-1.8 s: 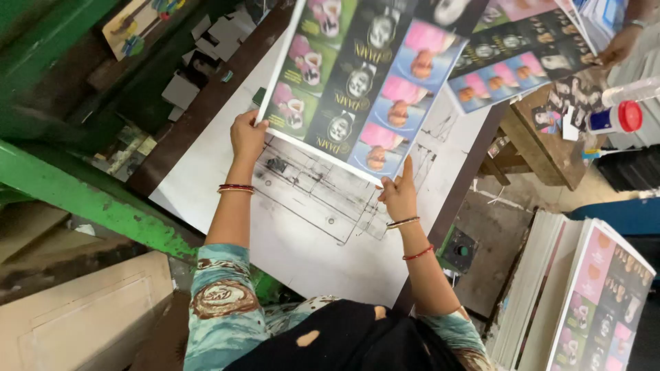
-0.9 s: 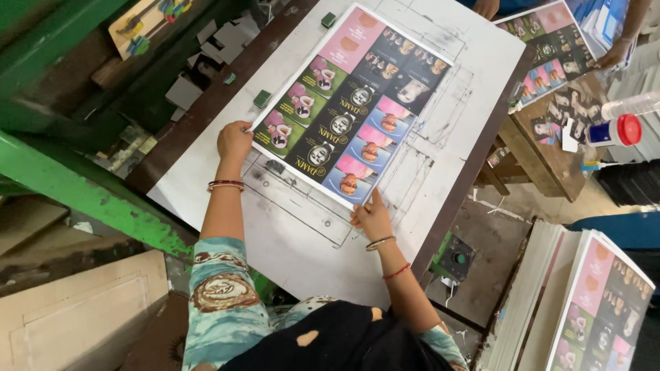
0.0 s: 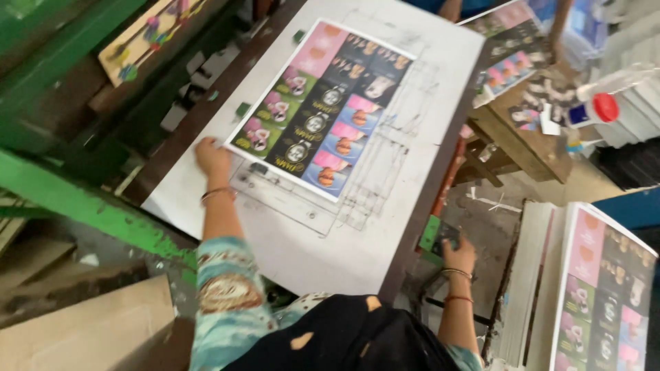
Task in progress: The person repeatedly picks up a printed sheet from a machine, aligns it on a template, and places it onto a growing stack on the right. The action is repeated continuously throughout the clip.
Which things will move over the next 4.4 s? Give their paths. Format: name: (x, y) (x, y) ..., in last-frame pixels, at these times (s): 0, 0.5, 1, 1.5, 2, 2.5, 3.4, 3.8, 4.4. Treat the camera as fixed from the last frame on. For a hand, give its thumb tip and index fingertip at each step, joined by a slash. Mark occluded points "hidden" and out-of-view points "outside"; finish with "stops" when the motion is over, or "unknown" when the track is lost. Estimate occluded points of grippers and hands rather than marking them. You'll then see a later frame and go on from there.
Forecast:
printed label sheet: (608, 301) (608, 301) (608, 301) (627, 318) (631, 309) (629, 308) (558, 297) (574, 204) (254, 19)
left hand: (221, 144)/(214, 137) (71, 225)/(51, 214) (375, 308)/(383, 271) (511, 345)/(521, 331) (548, 367)/(550, 359) (548, 369)/(548, 349) (468, 305)/(477, 290) (400, 243)/(404, 225) (171, 184)/(171, 177)
right hand: (446, 237)/(455, 232) (414, 233)/(431, 224) (456, 260)/(468, 246) (548, 346)/(579, 340) (556, 345)/(582, 340) (573, 348)/(577, 335) outside (479, 301)/(477, 292) (346, 216)/(355, 189)

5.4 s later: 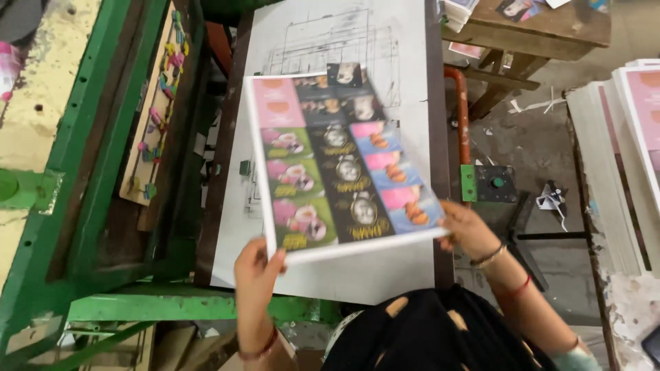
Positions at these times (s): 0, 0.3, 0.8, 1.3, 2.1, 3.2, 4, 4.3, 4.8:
printed label sheet: (335, 160) (373, 46) (360, 72) (370, 52) (324, 98) (312, 118) (320, 125) stops
left hand: (283, 250)/(277, 240) (297, 150)/(294, 139) (283, 147)/(283, 142) (289, 120)/(290, 120) (271, 178)/(263, 175) (258, 196)/(252, 195) (239, 236)/(222, 233) (221, 299)/(199, 297) (342, 362)/(322, 353)
right hand: (439, 218)/(429, 206) (438, 145)/(432, 137) (404, 141)/(402, 130) (416, 127)/(413, 125) (376, 172)/(378, 152) (398, 190)/(401, 178) (491, 190)/(512, 170) (484, 191)/(497, 170) (476, 188)/(489, 161)

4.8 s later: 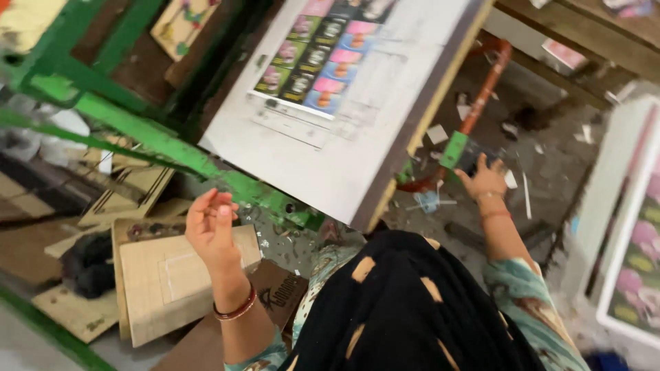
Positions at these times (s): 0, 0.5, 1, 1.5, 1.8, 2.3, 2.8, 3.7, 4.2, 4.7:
printed label sheet: (641, 237) outside outside outside outside outside outside (608, 177) (455, 1) (348, 34)
left hand: (225, 205)/(213, 191) (420, 188)/(423, 171) (585, 273)/(594, 267) (588, 295)/(597, 289) (586, 291)/(594, 282) (595, 291)/(606, 278) (644, 283)/(640, 281) (468, 204)/(489, 184) (305, 112)/(302, 96) (278, 87)/(277, 79)
right hand: (456, 172)/(485, 152) (606, 225)/outside (629, 243)/outside (606, 244)/outside (629, 246)/outside (641, 244)/outside (628, 243)/(654, 232) (553, 300)/(550, 300) (436, 172)/(441, 163) (377, 114)/(393, 97)

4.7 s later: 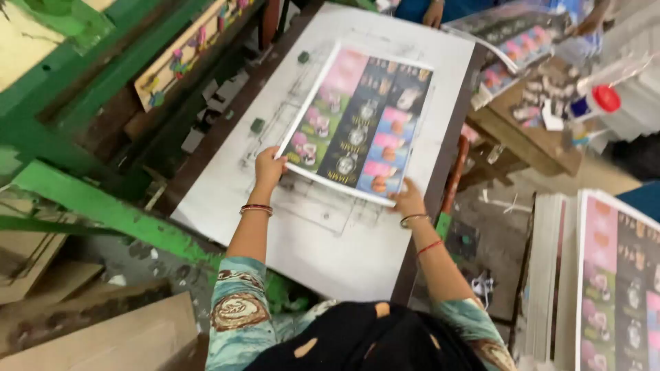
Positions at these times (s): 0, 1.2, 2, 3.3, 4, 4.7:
printed label sheet: (361, 118) (344, 121) (339, 118) hidden hidden hidden
printed label sheet: (624, 294) (624, 294) (624, 294) (624, 294) (619, 267) (629, 267)
left hand: (285, 158)/(283, 150) (261, 154)/(256, 152) (257, 154)/(251, 154) unknown
right hand: (389, 195)/(401, 179) (359, 200)/(371, 182) (466, 207)/(468, 204) (536, 268)/(540, 263) (589, 301)/(597, 292) (589, 299)/(606, 294)

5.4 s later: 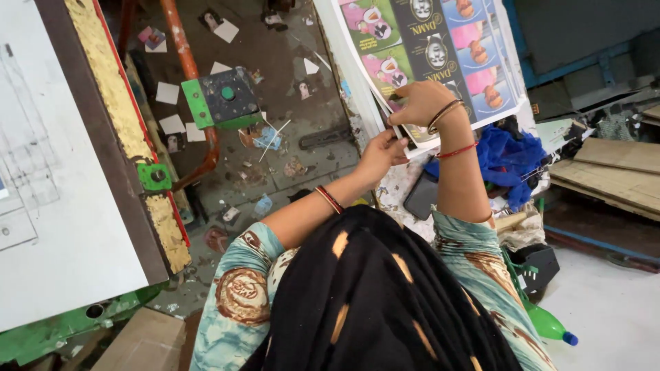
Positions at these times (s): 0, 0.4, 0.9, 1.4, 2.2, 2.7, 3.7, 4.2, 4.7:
printed label sheet: (425, 26) (413, 42) (373, 90) (214, 7) outside outside outside outside outside
left hand: (406, 141)/(408, 138) (371, 161)/(375, 159) (274, 179)/(274, 151) (67, 225)/(45, 195) outside outside outside outside outside
right hand: (393, 122)/(400, 100) (378, 149)/(388, 130) (408, 199)/(413, 195) (269, 181)/(270, 175) (73, 147)/(81, 125) (67, 155)/(77, 142) (251, 110)/(262, 95) (223, 126)/(229, 93) (262, 108)/(271, 76)

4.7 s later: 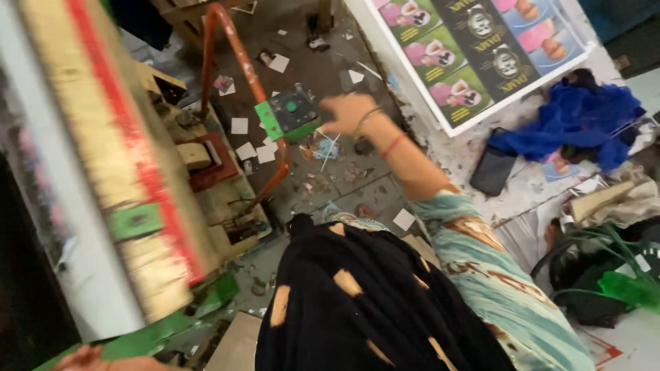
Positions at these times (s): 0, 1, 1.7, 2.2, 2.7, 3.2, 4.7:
printed label sheet: (469, 21) (464, 8) (425, 4) (369, 85) (280, 62) (40, 226) (108, 140)
left hand: (95, 351)/(94, 342) (390, 143)/(391, 135) (424, 132)/(431, 124) (318, 190)/(323, 184) (246, 207)/(235, 188) (134, 339)/(126, 332) (113, 242)/(105, 237)
right hand: (321, 131)/(323, 101) (442, 92)/(441, 62) (409, 121)/(412, 94) (463, 160)/(472, 154) (374, 159)/(375, 156) (180, 244)/(173, 230) (178, 198)/(175, 187)

